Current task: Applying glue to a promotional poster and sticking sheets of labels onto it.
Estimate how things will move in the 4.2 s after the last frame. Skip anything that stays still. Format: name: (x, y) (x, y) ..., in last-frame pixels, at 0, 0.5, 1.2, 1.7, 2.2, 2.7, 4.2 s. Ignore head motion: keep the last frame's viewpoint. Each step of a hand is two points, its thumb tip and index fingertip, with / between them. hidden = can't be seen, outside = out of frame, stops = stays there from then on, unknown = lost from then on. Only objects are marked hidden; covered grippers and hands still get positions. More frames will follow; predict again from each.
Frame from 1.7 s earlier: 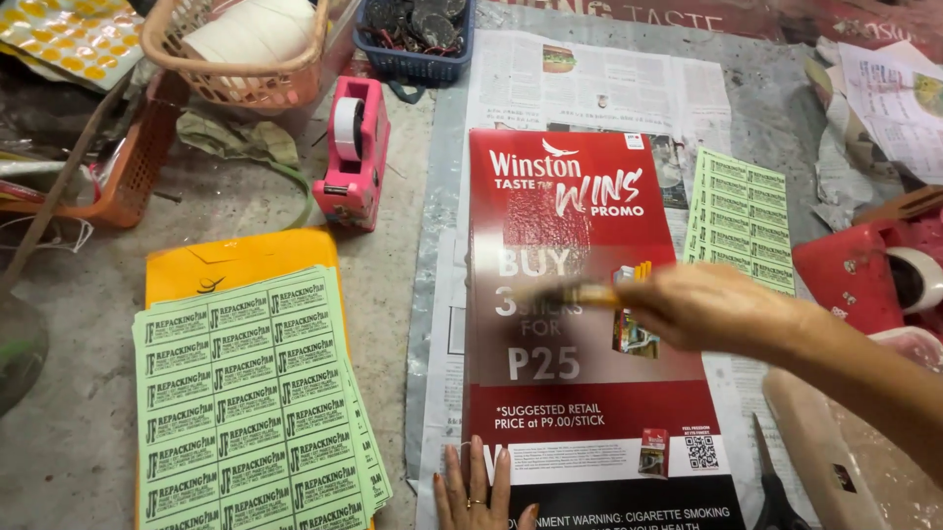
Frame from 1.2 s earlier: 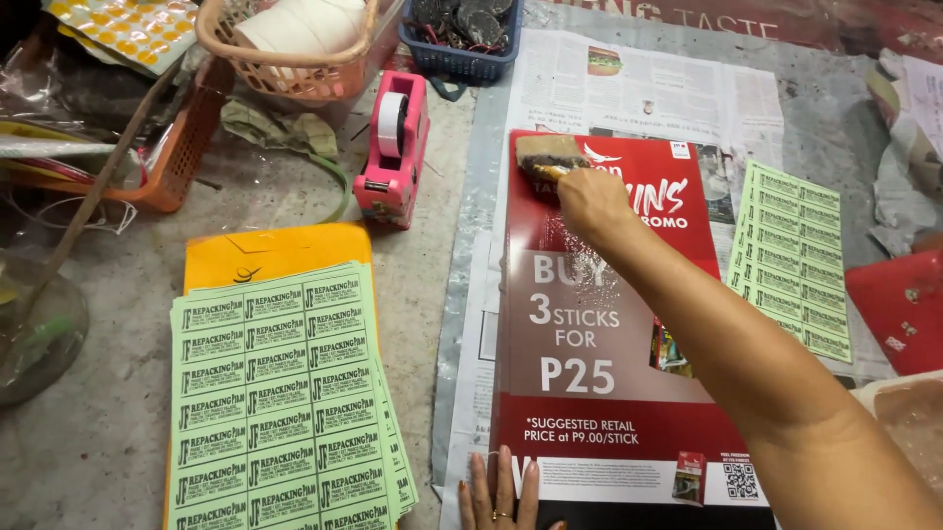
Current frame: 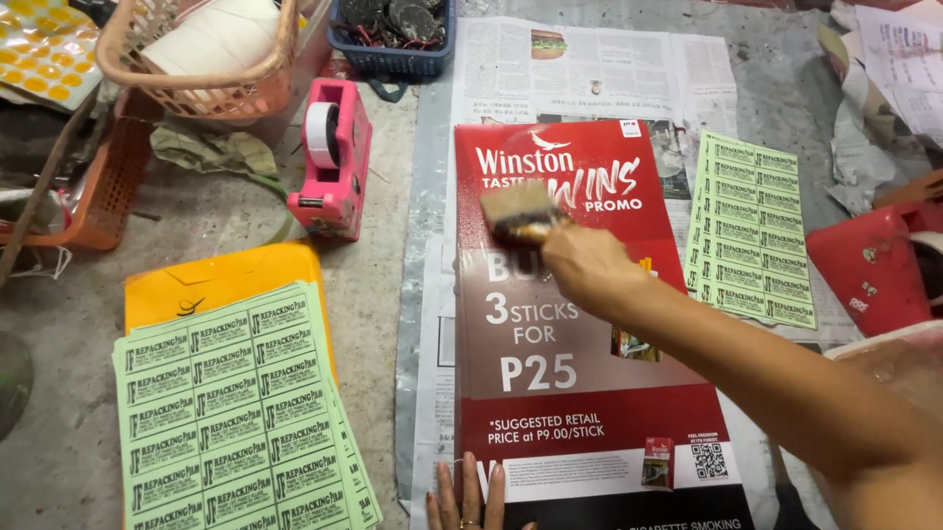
wide paintbrush with yellow handle: (533, 227) (550, 143) (602, 252) (634, 166) (668, 294) (653, 262) (655, 448)
left hand: (539, 521)/(496, 467) (538, 523)/(495, 468) (535, 517)/(496, 467) (508, 495)/(491, 470) (535, 520)/(498, 469) outside/(491, 515) outside/(484, 524)
right hand: (572, 247)/(571, 251) (589, 162)/(588, 169) (653, 260)/(638, 254) (678, 187)/(674, 192) (714, 327)/(700, 303) (673, 318)/(677, 289) (705, 514)/(692, 463)

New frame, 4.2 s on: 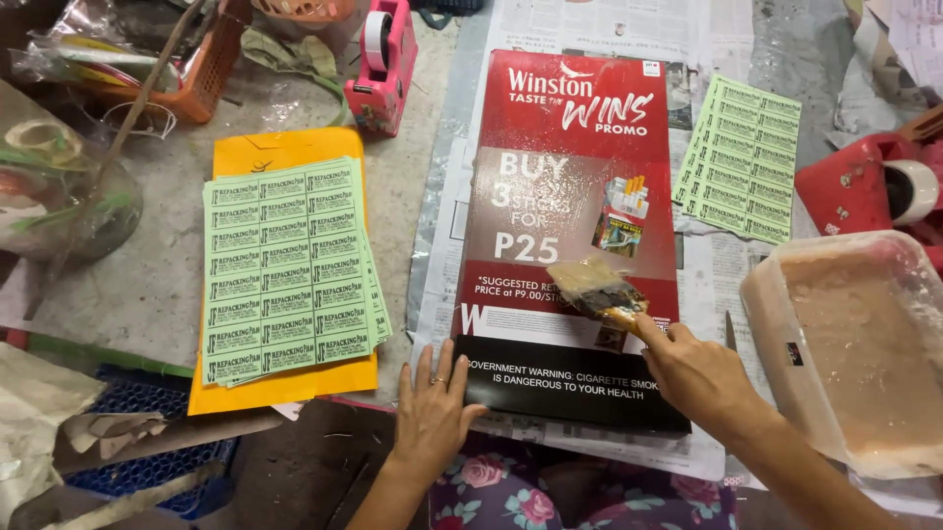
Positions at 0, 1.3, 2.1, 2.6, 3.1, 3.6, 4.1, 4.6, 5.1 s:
wide paintbrush with yellow handle: (613, 303) (631, 295) (660, 281) (582, 350) (519, 328) (549, 352) (529, 367) (680, 358) (615, 377)
left hand: (484, 407)/(466, 355) (489, 421)/(473, 371) (487, 418)/(472, 369) (492, 416)/(475, 370) (471, 409)/(462, 386) (457, 407)/(456, 395) stops
right hand: (646, 354)/(641, 317) (681, 330)/(661, 294) (691, 325)/(678, 302) (640, 392)/(609, 348) (573, 356)/(538, 319) (598, 379)/(584, 364) (577, 385)/(579, 378) (731, 370)/(728, 375) (665, 372)/(672, 373)

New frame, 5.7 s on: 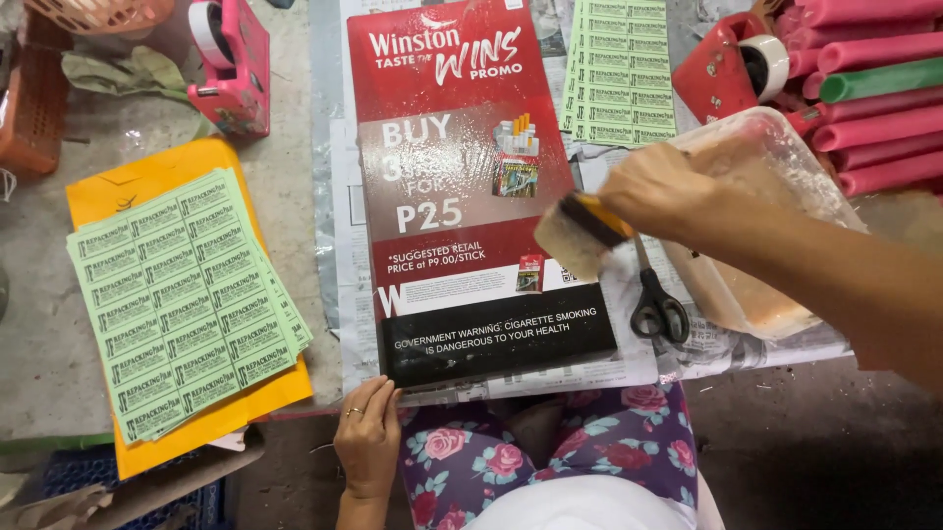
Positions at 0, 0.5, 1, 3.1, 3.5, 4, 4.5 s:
wide paintbrush with yellow handle: (592, 222) (521, 260) (442, 240) (769, 262) stops
left hand: (396, 389)/(393, 381) (394, 390)/(389, 382) (394, 386)/(388, 377) (292, 383)/(271, 382) (253, 370)/(252, 358) (218, 360)/(218, 358) (191, 348)/(204, 372)
right hand: (622, 204)/(635, 210) (538, 260)/(549, 257) (489, 241)/(492, 242) (732, 329)/(680, 285) (579, 374)/(554, 339) (545, 374)/(519, 340) (518, 379)/(492, 352)

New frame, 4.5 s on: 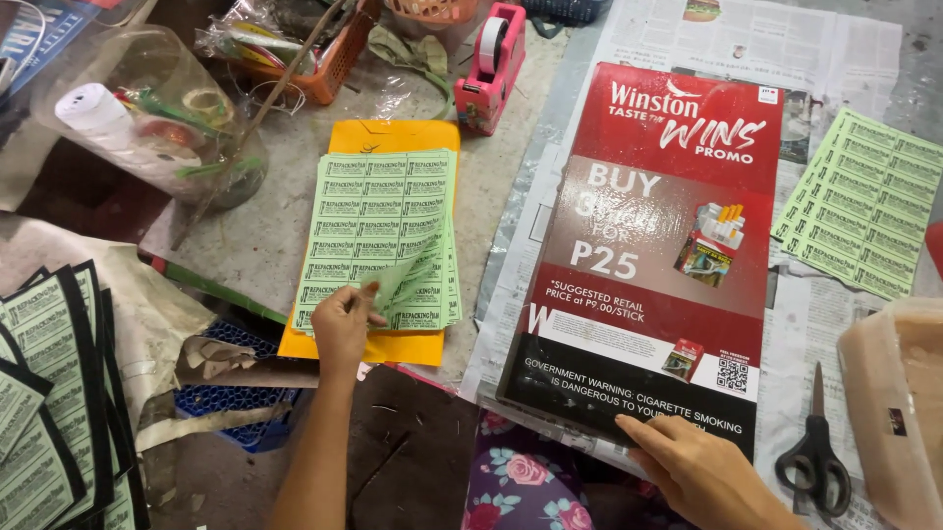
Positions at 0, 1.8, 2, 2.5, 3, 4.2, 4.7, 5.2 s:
green label sheet: (376, 238) (439, 325) (493, 296) (603, 170) (682, 141) (672, 125) stops
left hand: (380, 286)/(377, 308) (339, 390)/(344, 373) (408, 338)/(405, 321) (508, 185)/(486, 162) (594, 130)/(585, 111) (656, 117)/(641, 89) (661, 122)/(639, 93) (656, 113)/(628, 78)
right hand: (636, 457)/(619, 417) (588, 251)/(573, 236) (620, 247)/(609, 235) (722, 182)/(721, 177) (770, 164)/(784, 150) (688, 107)/(708, 90) (682, 115)/(703, 92) (683, 116)/(705, 93)

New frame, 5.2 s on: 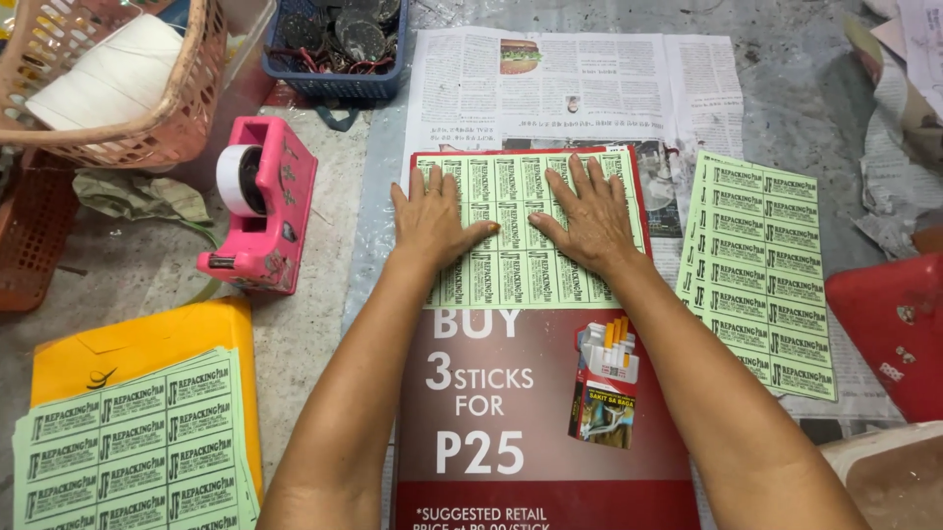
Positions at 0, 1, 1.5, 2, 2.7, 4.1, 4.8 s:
green label sheet: (133, 456) (133, 456) (133, 456) (133, 456) (133, 456) (103, 529) outside
left hand: (495, 221)/(450, 176) (468, 262)/(459, 221) (430, 298)/(438, 240) (424, 332)/(426, 285) outside outside outside
right hand: (529, 216)/(547, 174) (521, 242)/(528, 208) (565, 285)/(576, 230) (632, 308)/(632, 255) outside outside outside

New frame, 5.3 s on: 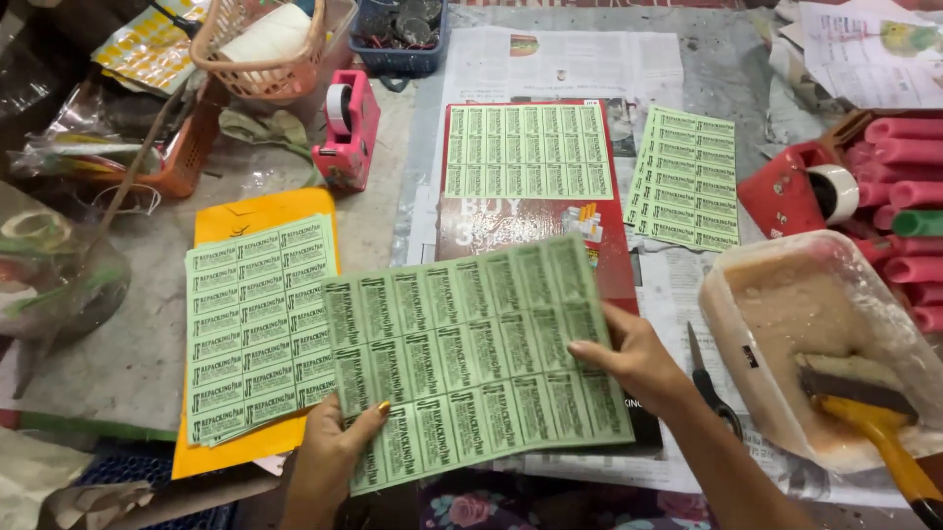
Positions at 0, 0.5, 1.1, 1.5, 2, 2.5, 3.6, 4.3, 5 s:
green label sheet: (479, 361) (536, 268) (536, 255) stops
left hand: (386, 405)/(391, 392) (454, 290)/(444, 280) (457, 274)/(443, 259) (469, 261)/(442, 235) (514, 245)/(488, 216) (514, 246)/(488, 216) (513, 245)/(488, 213) (494, 257)/(476, 220) (490, 267)/(471, 230)
right hand: (570, 343)/(564, 298) (602, 267)/(611, 256) (603, 254)/(616, 232) (608, 242)/(628, 213) (546, 243)/(564, 215) (546, 246)/(563, 214) (545, 245)/(562, 214) (558, 231)/(577, 207) (581, 186)/(601, 168)

